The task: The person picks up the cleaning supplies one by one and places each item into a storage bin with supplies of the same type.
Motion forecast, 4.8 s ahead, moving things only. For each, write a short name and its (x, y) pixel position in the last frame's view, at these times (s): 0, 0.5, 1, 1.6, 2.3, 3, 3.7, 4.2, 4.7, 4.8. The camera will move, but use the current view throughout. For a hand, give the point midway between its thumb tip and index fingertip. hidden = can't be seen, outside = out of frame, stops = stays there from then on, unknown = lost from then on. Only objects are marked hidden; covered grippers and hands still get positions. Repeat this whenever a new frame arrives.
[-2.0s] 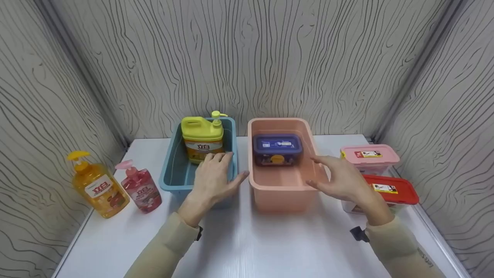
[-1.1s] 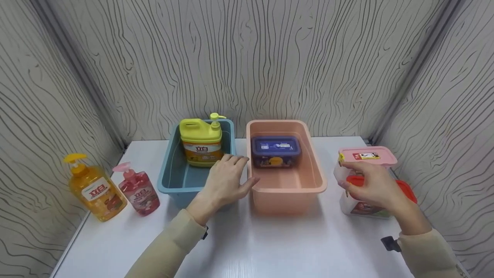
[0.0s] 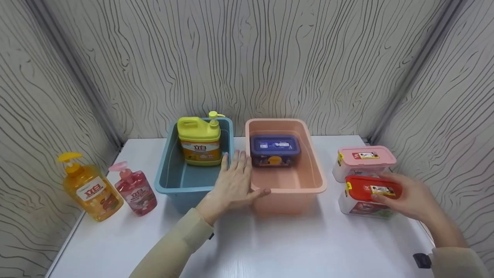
red-lidded detergent pod box: (370, 196) (371, 196) (370, 195) (371, 196) (371, 196) (371, 193) (370, 173) (364, 155) (346, 144) (340, 141)
right hand: (381, 192) (379, 198) (378, 200) (380, 200) (380, 200) (380, 198) (385, 177) (375, 158) (356, 145) (349, 142)

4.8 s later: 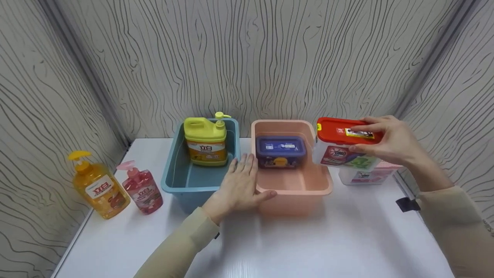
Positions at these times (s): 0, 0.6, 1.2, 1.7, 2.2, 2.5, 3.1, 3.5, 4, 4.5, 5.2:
red-lidded detergent pod box: (347, 144) (316, 141) (299, 139) (291, 143) (288, 147) (286, 152) (285, 157) (283, 160) (283, 164) stops
right hand: (356, 144) (325, 140) (307, 138) (298, 142) (294, 149) (292, 153) (290, 158) (290, 161) (289, 166) stops

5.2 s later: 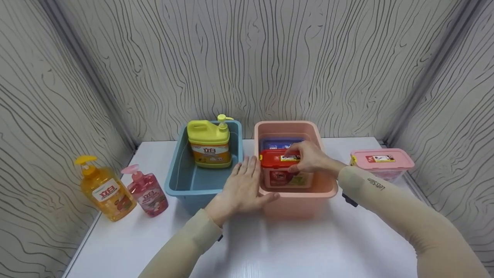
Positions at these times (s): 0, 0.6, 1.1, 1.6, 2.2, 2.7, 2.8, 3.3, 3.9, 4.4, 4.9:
right hand: (292, 170) (292, 174) (295, 176) (299, 171) (307, 165) (317, 160) (319, 160) (334, 160) (351, 162) (364, 165) (374, 165)

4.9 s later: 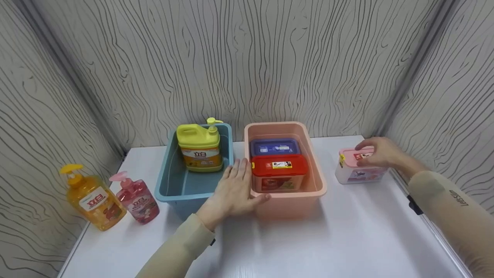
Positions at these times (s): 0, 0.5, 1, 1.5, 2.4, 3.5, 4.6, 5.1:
pink-lidded detergent pod box: (363, 166) (363, 166) (363, 166) (362, 165) (360, 167) (354, 174) stops
right hand: (362, 162) (372, 164) (377, 164) (373, 163) (374, 165) (369, 173) (361, 174) (359, 175)

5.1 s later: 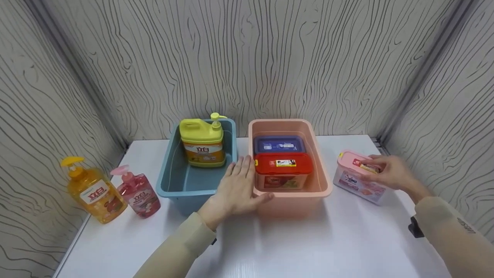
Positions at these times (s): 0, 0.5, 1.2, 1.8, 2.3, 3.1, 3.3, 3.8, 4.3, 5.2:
pink-lidded detergent pod box: (362, 178) (364, 173) (365, 164) (364, 153) (353, 145) (312, 153) (305, 155) (296, 158) (292, 163) (291, 170)
right hand: (365, 176) (367, 171) (367, 164) (368, 154) (359, 147) (317, 155) (310, 157) (301, 160) (296, 165) (294, 175)

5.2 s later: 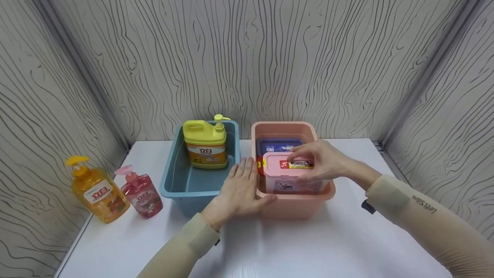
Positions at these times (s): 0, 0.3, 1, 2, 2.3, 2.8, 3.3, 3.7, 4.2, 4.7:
pink-lidded detergent pod box: (294, 172) (293, 174) (292, 175) (291, 178) (291, 179) (291, 179) (290, 181) (290, 184) stops
right hand: (297, 177) (296, 179) (295, 183) (291, 188) (290, 189) (290, 190) (290, 191) (294, 185) (296, 181) (300, 182)

